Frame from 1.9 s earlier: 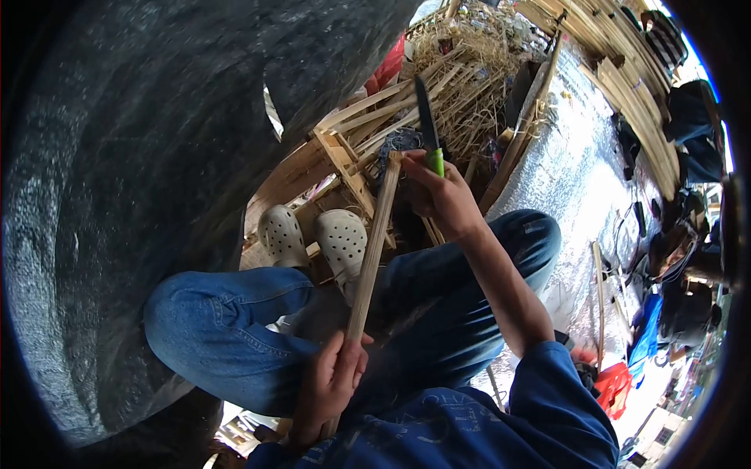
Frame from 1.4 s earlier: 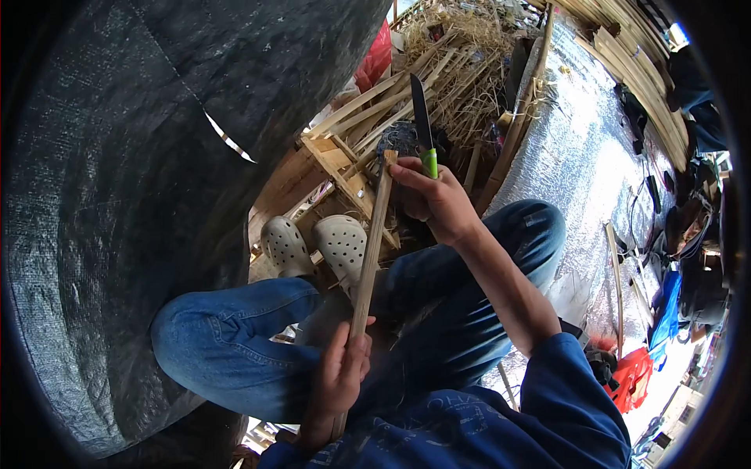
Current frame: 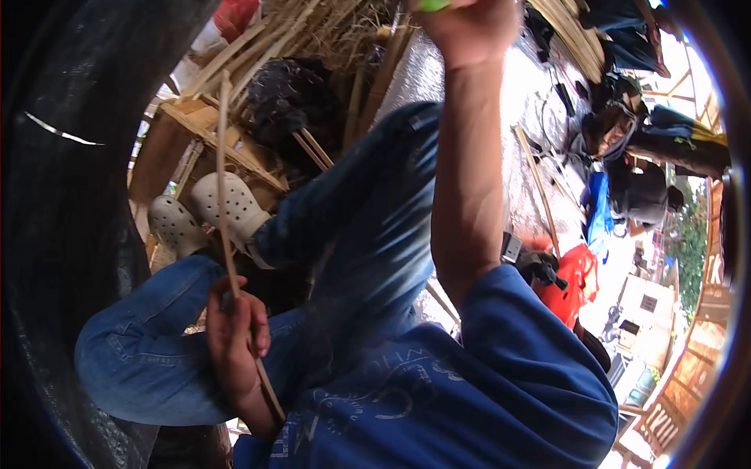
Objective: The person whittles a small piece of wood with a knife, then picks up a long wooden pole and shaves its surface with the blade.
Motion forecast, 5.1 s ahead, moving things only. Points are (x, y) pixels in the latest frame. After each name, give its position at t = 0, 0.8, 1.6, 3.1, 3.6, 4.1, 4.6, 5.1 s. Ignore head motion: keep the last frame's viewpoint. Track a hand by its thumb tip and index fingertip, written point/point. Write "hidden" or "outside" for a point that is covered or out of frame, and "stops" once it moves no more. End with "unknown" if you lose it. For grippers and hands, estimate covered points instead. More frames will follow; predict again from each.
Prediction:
long bamboo strip: (227, 246) (271, 256) (283, 272) (283, 272) (283, 272) (283, 272) (283, 272) (265, 291)
knife with green handle: (432, 5) (616, 157) hidden hidden (650, 282) (640, 267) (606, 167) (378, 107)
left hand: (242, 297)/(241, 275) (292, 295)/(264, 265) (397, 315)/(371, 266) (405, 300)/(417, 267) (419, 137)/(412, 97) (457, 183)/(460, 147) (282, 141)/(253, 129) (275, 317)/(257, 297)
right hand: outside (652, 141)/(643, 167) unknown

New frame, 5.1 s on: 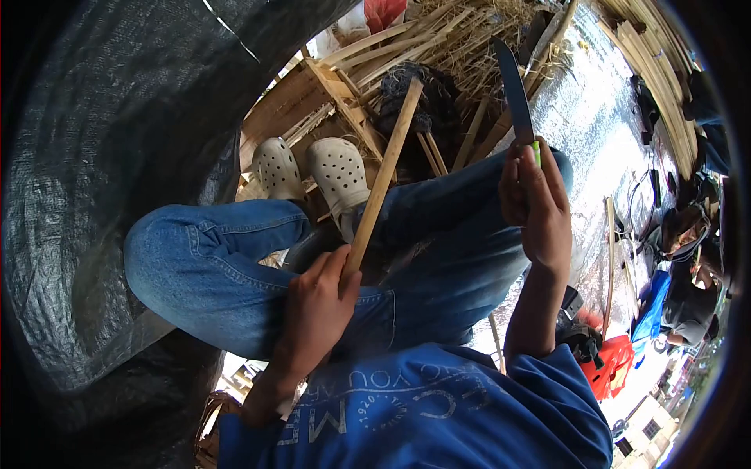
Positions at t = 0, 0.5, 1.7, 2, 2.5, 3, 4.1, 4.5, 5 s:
long bamboo strip: (358, 249) (368, 207) (374, 209) (395, 201) (372, 169) (365, 173) (373, 193) (377, 211) (358, 203)
knife with green handle: (524, 123) (439, 126) (419, 81) (510, 28) (362, 203) (356, 227) (367, 246) (426, 94) (387, 160)
left hand: (358, 275)/(349, 250) (345, 242)/(354, 230) (344, 241)/(375, 242) (353, 276)/(371, 281) (336, 247)/(364, 263) (330, 251)/(360, 261) (343, 285)/(356, 306) (346, 305)/(353, 323) (337, 302)/(344, 319)
right hand: (527, 147)/(510, 158) (458, 138)/(449, 171) (395, 105)/(393, 127) (481, 37)/(464, 47) (383, 225)/(394, 214) (382, 241)/(390, 233) (399, 238)/(403, 237) (433, 122)/(445, 136) (417, 156)/(418, 157)

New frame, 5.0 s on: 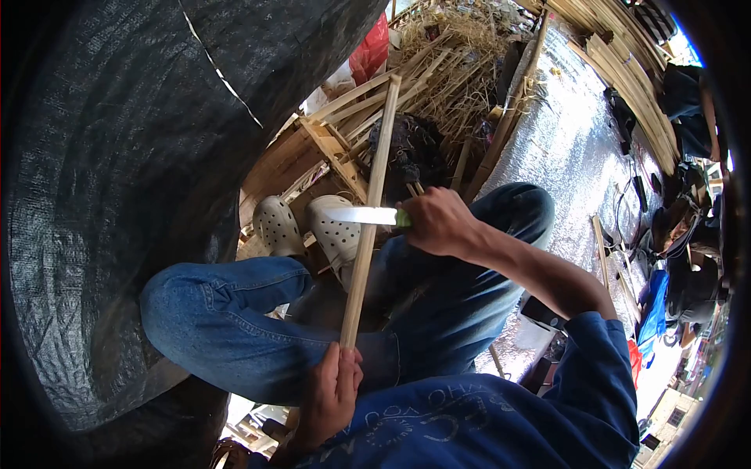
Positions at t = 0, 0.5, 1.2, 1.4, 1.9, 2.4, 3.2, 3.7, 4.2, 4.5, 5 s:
long bamboo strip: (363, 260) (364, 263) (364, 251) (354, 252) (360, 239) (388, 262) (377, 260) (374, 257) (359, 237) (392, 222) (350, 205)
knife with green handle: (385, 217) (357, 303) (365, 312) (384, 225) (362, 308) (442, 119) (439, 117) (406, 156) (397, 168) (453, 117) (364, 248)
left hand: (351, 351)/(358, 365) (348, 342)/(360, 359) (347, 339)/(361, 353) (340, 326)/(359, 335) (350, 328)/(359, 334) (366, 345)/(373, 354) (358, 348)/(367, 350) (356, 350)/(359, 344) (341, 304)/(364, 304) (357, 320)/(379, 319) (339, 308)/(355, 308)
right hand: (412, 211)/(413, 212) (393, 287)/(400, 285) (395, 299)/(393, 294) (402, 246)/(405, 242) (389, 304)/(382, 285) (452, 145)/(460, 153) (446, 151)/(454, 164) (428, 181)/(436, 186) (387, 177)/(386, 204) (419, 133)/(411, 148) (379, 251)/(389, 250)

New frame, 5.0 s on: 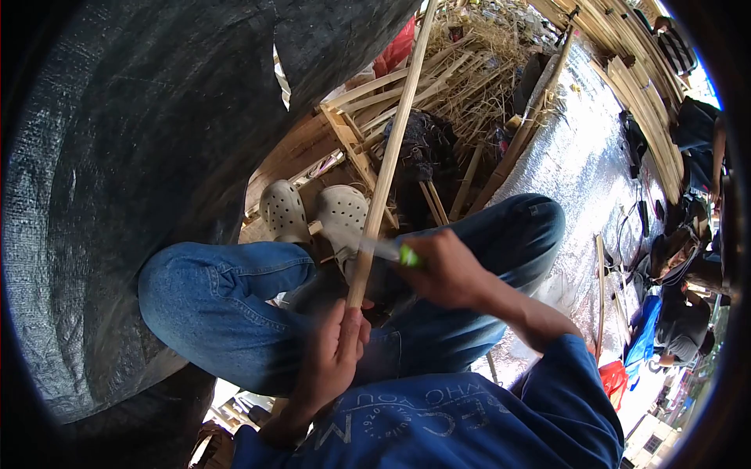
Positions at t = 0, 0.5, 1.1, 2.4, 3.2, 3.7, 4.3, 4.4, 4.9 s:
long bamboo strip: (378, 205) (384, 210) (377, 234) (368, 243) (393, 241) (399, 249) (389, 237) (380, 225) (400, 230)
knife with green handle: (387, 251) (382, 239) (394, 211) (372, 279) (437, 137) (455, 102) (368, 293) (363, 284) (416, 211)
left hand: (358, 311)/(372, 311) (363, 323)/(369, 325) (357, 338)/(368, 347) (336, 340)/(349, 375) (346, 362)/(356, 393) (343, 382)/(353, 411) (359, 327)/(373, 348) (352, 322)/(367, 340) (377, 318)/(390, 315)
right hand: (402, 255)/(412, 254) (416, 242)/(420, 236) (423, 224)/(433, 227) (398, 282)/(399, 273) (442, 163)/(452, 176) (461, 134)/(464, 145) (392, 303)/(391, 292) (385, 298)/(384, 287) (388, 241)/(381, 249)

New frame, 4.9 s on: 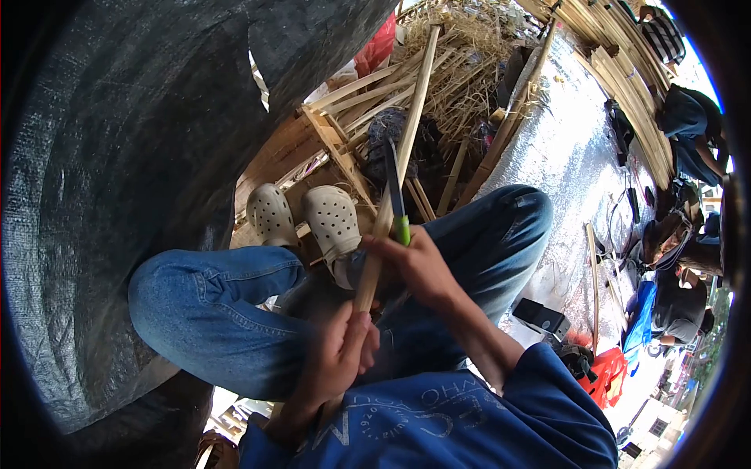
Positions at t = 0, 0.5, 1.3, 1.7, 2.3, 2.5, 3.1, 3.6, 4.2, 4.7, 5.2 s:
long bamboo strip: (383, 225) (377, 220) (384, 219) (378, 219) (370, 215) (359, 218) (371, 216) (363, 223) (370, 232) (368, 219) (365, 217)
knife with green handle: (398, 205) (452, 161) (361, 315) (363, 297) (358, 294) (359, 240) (366, 280) (374, 250) (390, 176) (410, 186) (422, 192)
left hand: (364, 314)/(377, 311) (354, 334)/(364, 318) (349, 332)/(362, 320) (345, 333)/(359, 320) (338, 326)/(361, 325) (334, 319)/(355, 309) (336, 325)/(357, 337) (331, 326)/(351, 341) (334, 340)/(356, 354) (331, 332)/(354, 342) (337, 326)/(355, 335)
right hand: (371, 236)/(365, 245) (438, 170)/(420, 183) (383, 313)/(387, 301) (385, 299)/(388, 288) (381, 296)/(383, 283) (384, 243)/(390, 239) (380, 287)/(379, 275) (390, 273)/(390, 263) (391, 187)/(403, 197) (368, 219)/(371, 213) (378, 223)/(386, 231)

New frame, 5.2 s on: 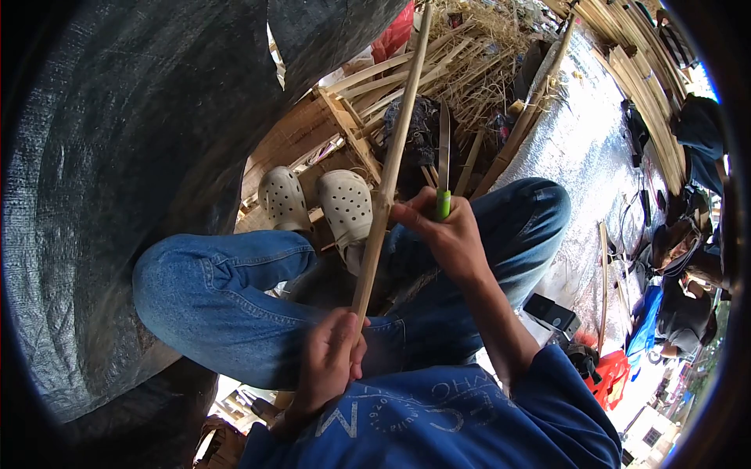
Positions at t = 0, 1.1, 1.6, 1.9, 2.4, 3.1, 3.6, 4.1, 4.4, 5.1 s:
long bamboo strip: (384, 202) (409, 196) (407, 189) (382, 205) (404, 204) (389, 178) (382, 198) (421, 185) (388, 190) (404, 192)
knife with green handle: (444, 178) (453, 147) (407, 230) (408, 187) (420, 175) (428, 183) (377, 283) (383, 259) (383, 280) (385, 284)
left hand: (350, 314)/(369, 324) (365, 338)/(378, 350) (358, 365)/(363, 370) (339, 380)/(345, 383) (350, 366)/(355, 367) (363, 328)/(368, 315) (359, 317)/(374, 309) (358, 342)/(360, 341) (335, 358)/(348, 365) (339, 369)/(348, 367)
right hand: (398, 208)/(405, 217) (439, 171)/(445, 173) (424, 235)/(414, 220) (426, 174)/(426, 163) (433, 184)/(433, 179) (420, 181)/(413, 173) (387, 300)/(407, 287) (398, 279)/(422, 266) (403, 285)/(425, 278) (414, 277)/(414, 265)

